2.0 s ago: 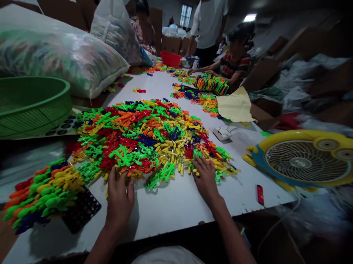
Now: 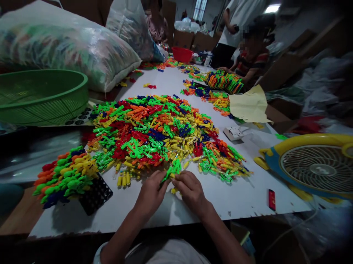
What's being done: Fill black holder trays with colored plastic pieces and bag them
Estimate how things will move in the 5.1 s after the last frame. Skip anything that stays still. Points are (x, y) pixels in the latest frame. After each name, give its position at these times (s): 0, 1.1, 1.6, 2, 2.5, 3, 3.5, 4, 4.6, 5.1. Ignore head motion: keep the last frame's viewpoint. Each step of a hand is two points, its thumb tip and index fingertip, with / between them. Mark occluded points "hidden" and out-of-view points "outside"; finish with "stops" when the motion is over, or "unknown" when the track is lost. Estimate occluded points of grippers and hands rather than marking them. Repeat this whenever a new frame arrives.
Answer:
green plastic figure: hidden hidden (168, 168) (171, 172) (170, 173) (183, 170) hidden hidden hidden hidden
yellow plastic pegs: hidden (197, 168) (193, 171) (184, 181) (180, 183) (201, 178) (180, 167) (164, 168) (169, 168) (184, 179)
green plastic figure: hidden hidden hidden hidden hidden hidden hidden (148, 164) (158, 165) (169, 178)
left hand: (169, 180)/(173, 178) (178, 163)/(180, 160) (170, 169)/(164, 163) (172, 175)/(170, 168) (170, 177)/(169, 171) (165, 177)/(164, 167) (139, 150)/(137, 145) (152, 166)/(154, 164) (158, 168)/(159, 164) (166, 178)/(169, 174)
right hand: (176, 185)/(170, 185) (197, 169)/(194, 167) (187, 174)/(189, 175) (180, 183)/(185, 189) (180, 186)/(180, 187) (195, 176)/(196, 179) (178, 170)/(177, 166) (165, 171)/(160, 164) (170, 171)/(168, 169) (183, 175)/(182, 177)

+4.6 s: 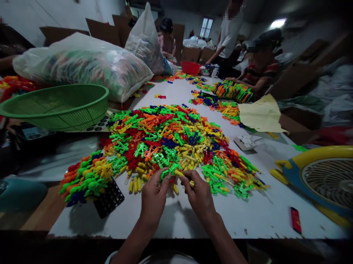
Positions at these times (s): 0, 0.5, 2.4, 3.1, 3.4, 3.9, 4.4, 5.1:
yellow plastic pegs: (181, 175) (195, 188) hidden hidden hidden hidden hidden hidden
green plastic figure: (170, 171) (181, 185) hidden hidden hidden hidden hidden hidden
green plastic figure: hidden hidden hidden (171, 186) (174, 189) (206, 169) hidden hidden
red plastic figure: hidden hidden hidden hidden hidden hidden (145, 166) (167, 181)
left hand: (171, 175)/(171, 170) (178, 185)/(181, 181) unknown
right hand: (182, 178)/(180, 176) (194, 183)/(193, 186) (192, 182)/(188, 175) (185, 194)/(177, 184) (183, 193)/(180, 189) (206, 181)/(199, 174) (175, 186)/(171, 181) (172, 186)/(175, 188)

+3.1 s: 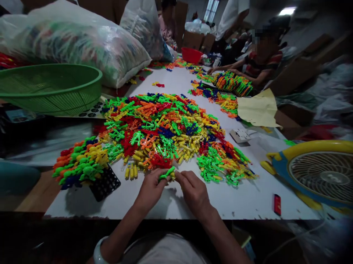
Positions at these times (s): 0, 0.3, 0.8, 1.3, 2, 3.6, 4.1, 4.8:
green plastic figure: (167, 173) (170, 176) (201, 158) hidden hidden hidden hidden hidden
red plastic figure: hidden hidden hidden (141, 153) (163, 168) hidden hidden hidden
green plastic figure: hidden hidden hidden hidden hidden (160, 153) (161, 160) (195, 159)
left hand: (170, 176)/(173, 171) (171, 180)/(175, 176) (166, 168)/(169, 157) (146, 154)/(147, 150) (162, 168)/(162, 163) (159, 149)/(156, 149) (162, 158)/(161, 156) (168, 152)/(169, 147)
right hand: (180, 180)/(173, 171) (178, 179)/(175, 176) (200, 169)/(194, 162) (171, 173)/(167, 168) (168, 173)/(171, 174) (177, 157)/(174, 155) (172, 168)/(170, 166) (206, 161)/(203, 160)

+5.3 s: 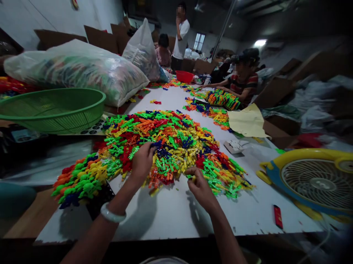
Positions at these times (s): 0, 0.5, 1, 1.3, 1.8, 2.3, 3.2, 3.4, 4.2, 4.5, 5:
dark blue plastic figure: (158, 147) (163, 178) (166, 180) (166, 182) hidden hidden hidden hidden hidden hidden hidden
yellow plastic peg: hidden (178, 188) (174, 190) (171, 190) hidden hidden hidden hidden hidden hidden hidden
left hand: (155, 149)/(158, 146) (162, 177)/(159, 172) (165, 181)/(163, 176) (163, 185)/(162, 179) (169, 177)/(167, 167) (169, 180)/(169, 170) (170, 171)/(169, 165) (168, 179)/(170, 177) (178, 191)/(177, 189) (175, 194)/(177, 187) (172, 194)/(175, 189)
right hand: (187, 179)/(185, 174) (177, 192)/(177, 187) (173, 192)/(177, 192) (172, 189)/(176, 189) (213, 175)/(215, 168) (185, 172)/(183, 169) (179, 173)/(178, 170) (183, 182)/(182, 176) (188, 193)/(185, 190) (183, 193)/(180, 190) (181, 193)/(177, 191)

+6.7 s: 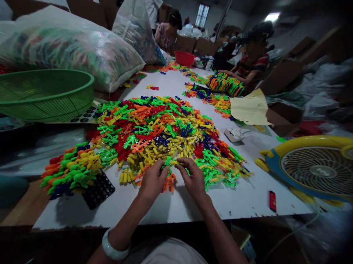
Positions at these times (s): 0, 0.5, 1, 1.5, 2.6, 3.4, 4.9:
green plastic figure: (168, 163) (166, 162) (184, 176) hidden hidden hidden hidden
left hand: (168, 167)/(169, 167) (166, 167)/(167, 166) (174, 180)/(179, 175) (161, 141)/(166, 140) (173, 180)/(177, 182) (165, 175)/(164, 164) (175, 175)/(176, 175)
right hand: (179, 166)/(176, 161) (174, 168)/(172, 164) (196, 168)/(195, 170) (178, 148)/(175, 147) (181, 170)/(180, 167) (178, 165)/(177, 162) (183, 184)/(179, 180)

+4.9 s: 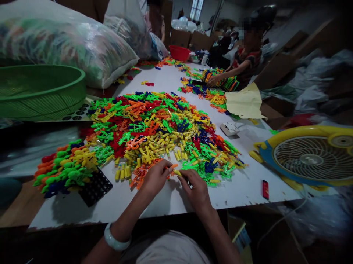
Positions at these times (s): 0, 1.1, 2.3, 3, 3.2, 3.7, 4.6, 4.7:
orange plastic figure: hidden hidden hidden (182, 156) (182, 156) (175, 157) (176, 164) (176, 163)
left hand: (172, 169)/(173, 169) (159, 162)/(161, 161) (162, 160)/(162, 155) (166, 158)/(168, 150) (179, 158)/(179, 153) (177, 158)/(176, 157) unknown
right hand: (180, 177)/(176, 173) (168, 154)/(167, 154) (162, 178)/(167, 179) (206, 159)/(203, 157) (227, 161)/(223, 158) (215, 159)/(213, 156) (187, 170)/(184, 167) (187, 169)/(183, 166)

